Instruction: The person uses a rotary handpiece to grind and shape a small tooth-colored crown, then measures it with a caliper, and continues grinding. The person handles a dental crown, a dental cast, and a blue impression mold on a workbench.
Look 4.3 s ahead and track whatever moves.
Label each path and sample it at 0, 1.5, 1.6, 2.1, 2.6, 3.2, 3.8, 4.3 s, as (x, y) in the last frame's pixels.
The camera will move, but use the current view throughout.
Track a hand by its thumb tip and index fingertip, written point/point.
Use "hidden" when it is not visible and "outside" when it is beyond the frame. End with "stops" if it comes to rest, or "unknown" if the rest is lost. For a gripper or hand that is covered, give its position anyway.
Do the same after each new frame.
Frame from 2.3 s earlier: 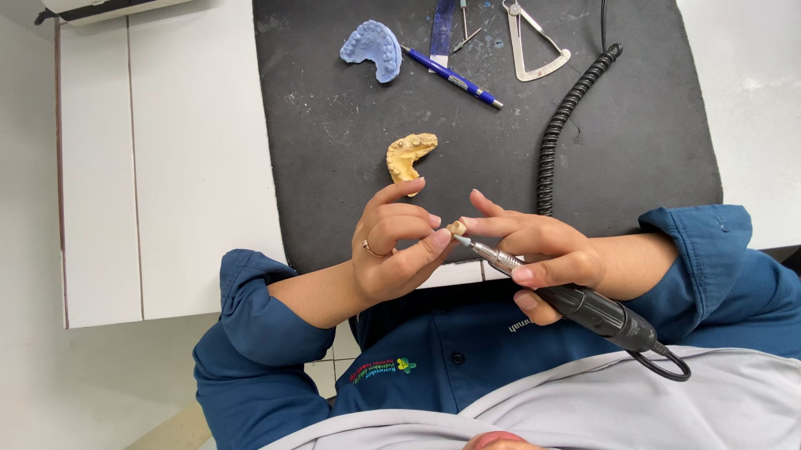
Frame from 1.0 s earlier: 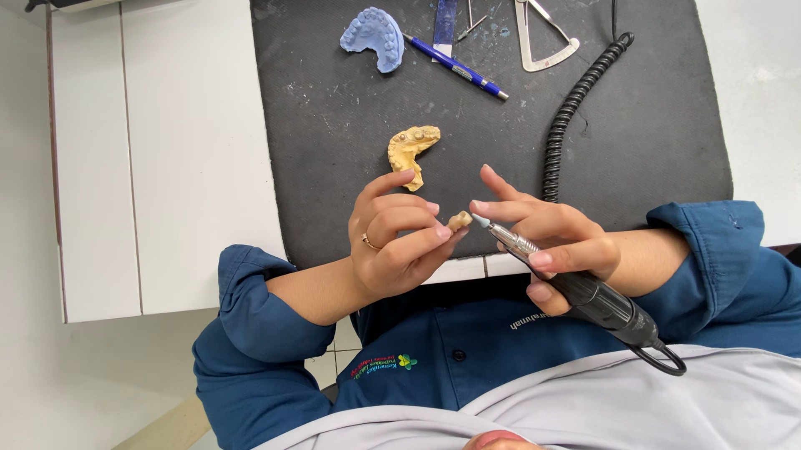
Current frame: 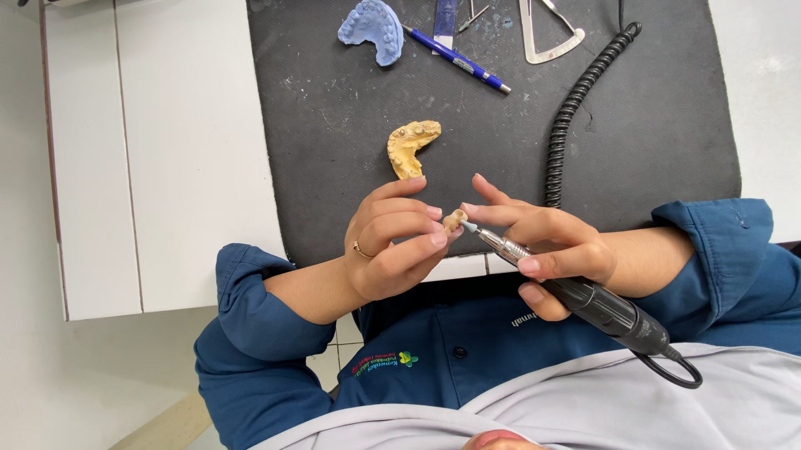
black rotary handpiece: (576, 292) (571, 296) (571, 295) (562, 291) stops
left hand: (462, 232)/(440, 240) (458, 251)/(450, 253) (462, 250)/(452, 253) (460, 253)/(457, 250) (457, 252)/(459, 249) (466, 245)/(427, 259) stops
right hand: (524, 285)/(526, 267) (521, 291)/(523, 268) (523, 293)/(522, 266) (518, 297)/(516, 265) (516, 295)/(515, 266) stops

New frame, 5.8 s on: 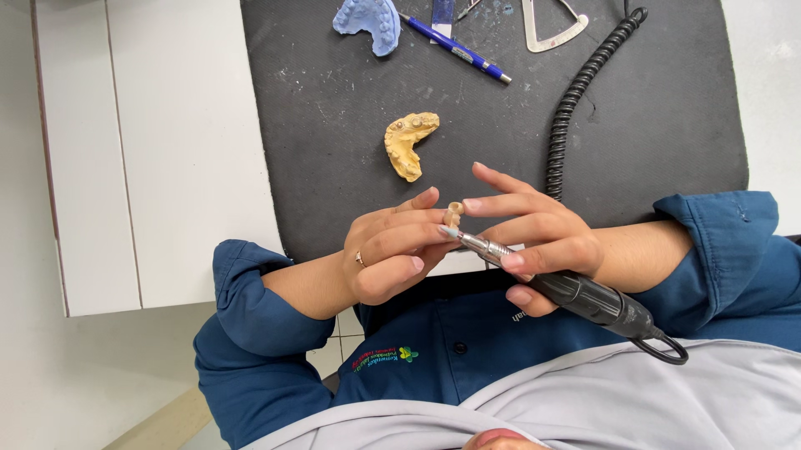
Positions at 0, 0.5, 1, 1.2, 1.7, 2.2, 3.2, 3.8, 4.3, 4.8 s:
black rotary handpiece: (557, 285) (581, 261) (566, 268) (568, 270) (560, 274) (557, 260) (601, 286) (597, 284) (590, 286) (579, 292)
small tooth-colored dental crown: (453, 214) (464, 234) (486, 257) (488, 258) (478, 253) (482, 244) (455, 222) (456, 224) (453, 225) (449, 225)
left hand: (460, 241)/(420, 256) (457, 248)/(444, 288) (462, 275)/(464, 304) (459, 277)/(456, 297) (471, 261)/(457, 234) (463, 251)/(482, 234) (456, 233)/(463, 214) stops
right hand: (511, 290)/(506, 261) (544, 269)/(538, 230) (493, 264)/(522, 255) (494, 268)/(532, 264) (496, 272)/(527, 274) (491, 256)/(522, 255) (539, 268)/(532, 251) (534, 266)/(529, 251) (528, 272)/(521, 254) (516, 271)/(514, 253)

